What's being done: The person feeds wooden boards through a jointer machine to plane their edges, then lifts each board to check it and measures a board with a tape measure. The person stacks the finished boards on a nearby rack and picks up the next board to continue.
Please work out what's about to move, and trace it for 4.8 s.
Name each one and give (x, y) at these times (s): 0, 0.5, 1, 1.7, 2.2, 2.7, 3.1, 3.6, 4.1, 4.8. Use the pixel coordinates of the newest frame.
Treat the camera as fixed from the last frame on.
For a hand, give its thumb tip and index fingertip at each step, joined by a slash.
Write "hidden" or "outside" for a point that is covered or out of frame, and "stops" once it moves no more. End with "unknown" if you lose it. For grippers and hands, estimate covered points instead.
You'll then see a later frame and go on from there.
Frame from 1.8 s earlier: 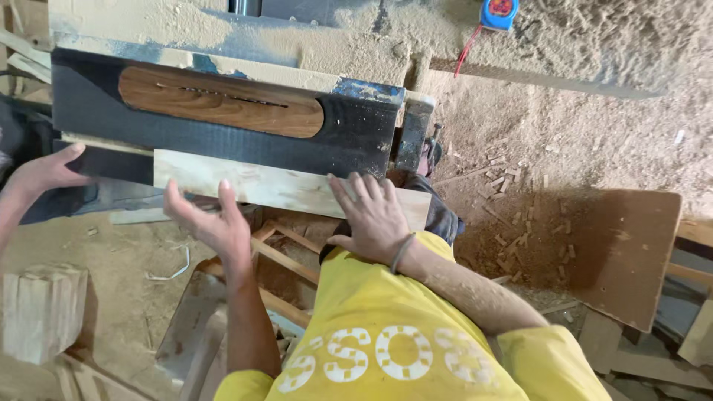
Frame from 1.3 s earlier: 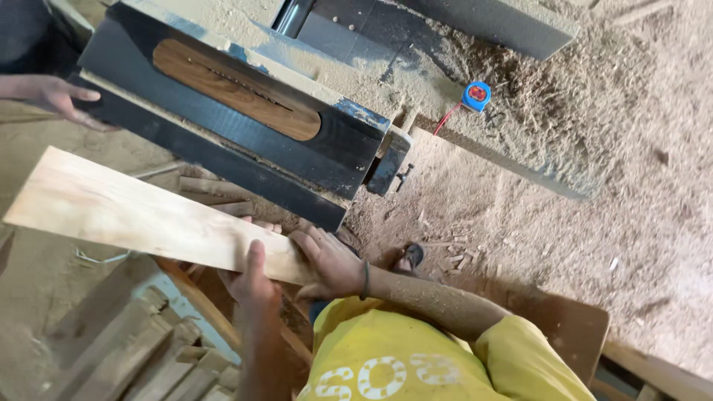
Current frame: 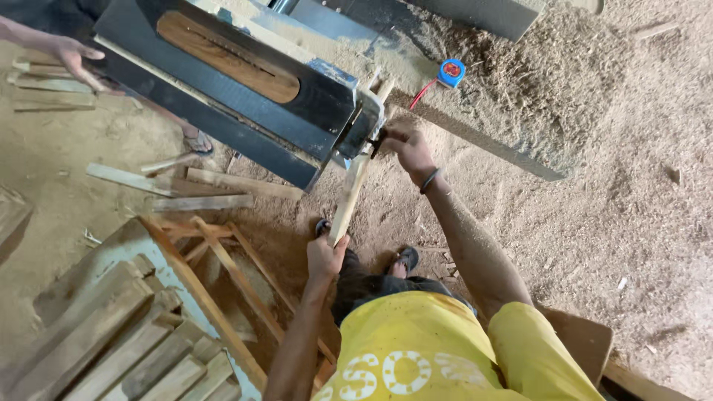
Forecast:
pale wooden board: (349, 200) (338, 219) (290, 265) (218, 124) (197, 115) stops
dusty blue metal saw fence: (247, 30) (247, 30) (247, 30) (247, 30) (273, 53) (279, 71) (270, 78) (267, 82) stops
black T-handle clamp screw: (379, 140) (375, 140) (369, 143) (367, 149) (381, 149) (382, 152) (374, 151) (371, 154) (368, 145) (379, 164)
left hand: (349, 234)/(340, 231) (342, 252)/(327, 257) (299, 274)/(290, 266) (206, 101)/(174, 115) (364, 101)/(375, 77) (369, 110)/(368, 116) (365, 123)/(360, 128) (365, 126)/(358, 132) (361, 123)/(353, 133) (359, 124)/(352, 134)
right hand: (386, 139)/(380, 127) (365, 151)/(367, 139) (385, 150)/(380, 138) (392, 173)/(399, 153) (407, 173)/(407, 158) (401, 189)/(410, 164) (391, 188)/(402, 175) (386, 188)/(398, 178) (388, 179)/(393, 172) (402, 183)/(399, 195)

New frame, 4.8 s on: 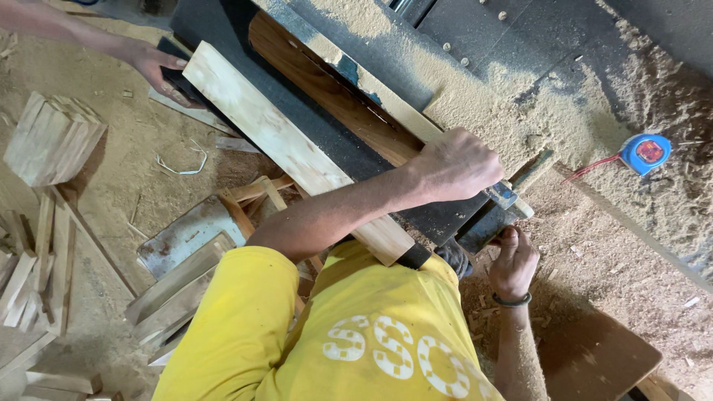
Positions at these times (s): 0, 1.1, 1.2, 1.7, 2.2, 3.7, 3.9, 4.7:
pale wooden board: (296, 153) (296, 153) (296, 153) (296, 153) (296, 153) (296, 153) (296, 153) (325, 115)
dusty blue metal saw fence: (373, 87) (372, 86) (370, 85) (370, 87) (369, 87) (381, 73) (355, 30) (355, 30)
black T-handle clamp screw: (504, 237) (506, 235) (505, 234) (504, 235) (509, 232) (517, 223) (523, 220) hidden
left hand: (483, 160)/(470, 169) (480, 160)/(467, 167) (480, 161)/(468, 167) (482, 159)/(467, 167) (481, 159)/(465, 169) (496, 160)/(507, 143) (450, 172)/(449, 132) (336, 185)/(334, 166)
right hand: (513, 233)/(500, 233) (507, 232)/(504, 229) (504, 231)/(503, 228) (503, 231)/(504, 224) (508, 227)/(500, 229) (522, 209)/(505, 224) (530, 210)/(517, 220) (378, 215)/(370, 150)

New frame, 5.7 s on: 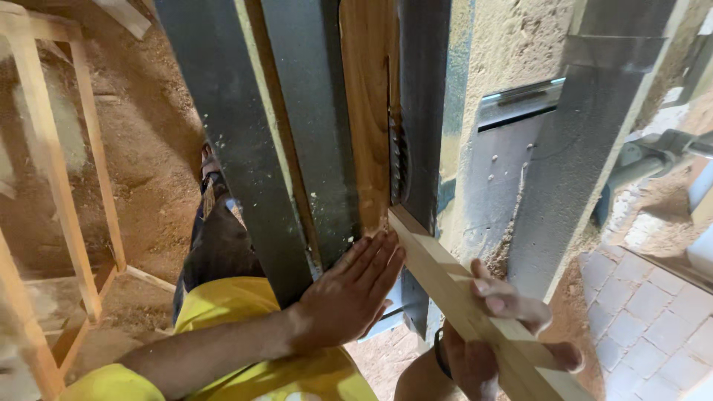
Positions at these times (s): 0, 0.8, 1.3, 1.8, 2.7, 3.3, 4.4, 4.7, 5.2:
pale wooden board: (490, 323) (445, 292) (453, 337) (568, 300) (305, 222) stops
dusty blue metal saw fence: (455, 123) (455, 123) (455, 123) (455, 123) (414, 137) (391, 107) (391, 100) (390, 102) (389, 111)
left hand: (388, 303)/(395, 251) (380, 309)/(381, 269) (382, 308)/(385, 259) (374, 296)/(374, 236) (419, 284)/(447, 288) (409, 261)/(402, 257) (410, 253)/(401, 251) (406, 257)/(400, 251) (411, 268)/(406, 261)
right hand: (469, 330)/(537, 350) (409, 313)/(436, 307) (447, 307)/(478, 303) (437, 308)/(442, 290) (394, 299)/(380, 289) (402, 294)/(388, 272) (380, 309)/(370, 287) (390, 296)/(368, 280) (389, 281)/(382, 260)

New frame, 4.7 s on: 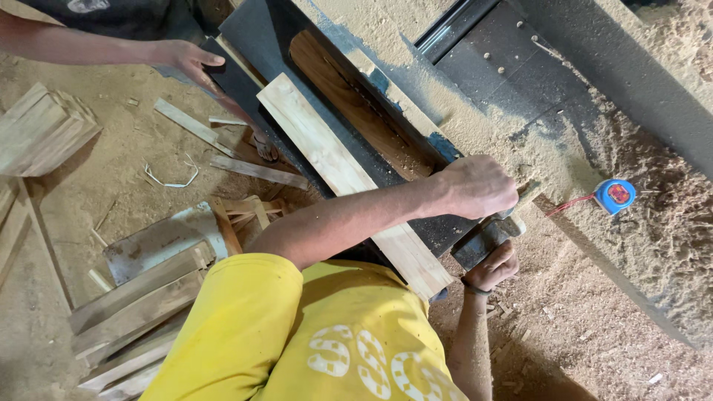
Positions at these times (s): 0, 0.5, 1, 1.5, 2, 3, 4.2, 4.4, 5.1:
pale wooden board: (354, 186) (354, 186) (354, 186) (354, 186) (324, 132) (455, 128) (436, 158) (440, 164) (416, 140)
left hand: (492, 194)/(482, 192) (499, 199)/(490, 195) (500, 201)/(492, 199) (377, 192)/(353, 164) (343, 187)/(307, 156) (443, 206)/(416, 160) (441, 215)/(433, 186) stops
right hand: (513, 246)/(491, 248) (526, 245)/(509, 231) (512, 237)/(494, 233) (405, 241)/(441, 214) (360, 218)/(385, 186) (457, 146)/(486, 92) (446, 182)/(451, 158) (454, 185)/(456, 159) (427, 173)/(419, 154)

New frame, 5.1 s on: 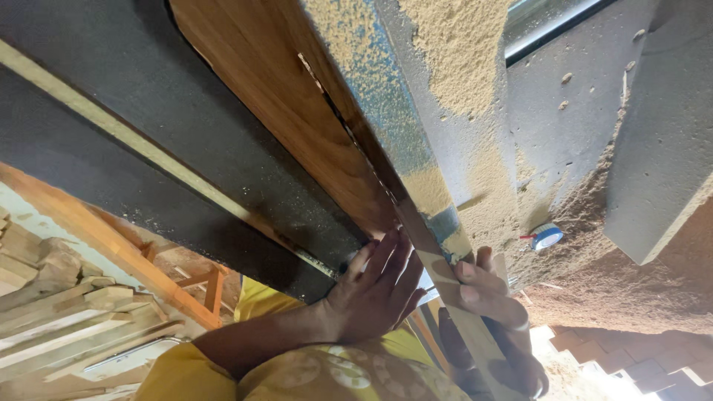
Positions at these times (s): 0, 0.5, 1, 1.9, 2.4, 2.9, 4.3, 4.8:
pale wooden board: (462, 317) (606, 386) (307, 243) (260, 229) (260, 229) (260, 229) (289, 335) (233, 368)
dusty blue metal saw fence: (390, 123) (390, 123) (390, 123) (436, 157) (403, 91) (422, 75) (476, 286) (476, 286)
black T-handle clamp screw: hidden hidden (455, 349) (431, 270) hidden hidden (442, 305) (442, 305)
left hand: (422, 292)/(416, 246) (423, 287)/(415, 238) (293, 314)/(278, 288) (459, 280)/(502, 294) (466, 263)/(484, 253) (466, 261)/(487, 254) outside/(354, 384) (346, 366)/(333, 363)
right hand: (440, 306)/(453, 316) (456, 290)/(522, 277) (319, 338)/(323, 304) (455, 252)/(429, 238) (455, 230)/(441, 206) (459, 223)/(443, 201) (384, 323)/(355, 299) (397, 299)/(394, 286)

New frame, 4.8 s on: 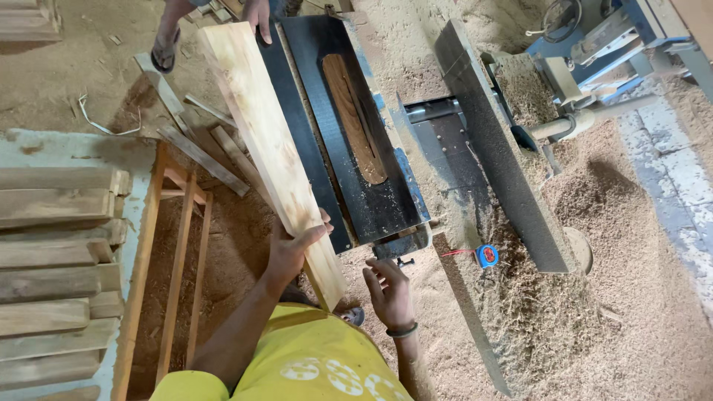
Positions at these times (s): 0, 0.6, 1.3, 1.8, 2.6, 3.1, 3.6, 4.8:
pale wooden board: (278, 162) (426, 63) (419, 77) (405, 71) (388, 57) (374, 21) (369, 75) (303, 166)
left hand: (325, 229)/(320, 207) (419, 123)/(392, 81) (429, 122)/(404, 88) (410, 121)/(396, 102) (395, 92)/(384, 73) (384, 52)/(374, 31) (402, 33)/(394, 39) (290, 168)/(280, 167)
right hand: (368, 269)/(367, 263) (398, 116)/(428, 48) (402, 102)/(406, 73) (401, 103)/(397, 76) (387, 74)/(382, 45) (368, 30)/(364, 1) (391, 100)/(390, 76) (317, 161)/(295, 150)

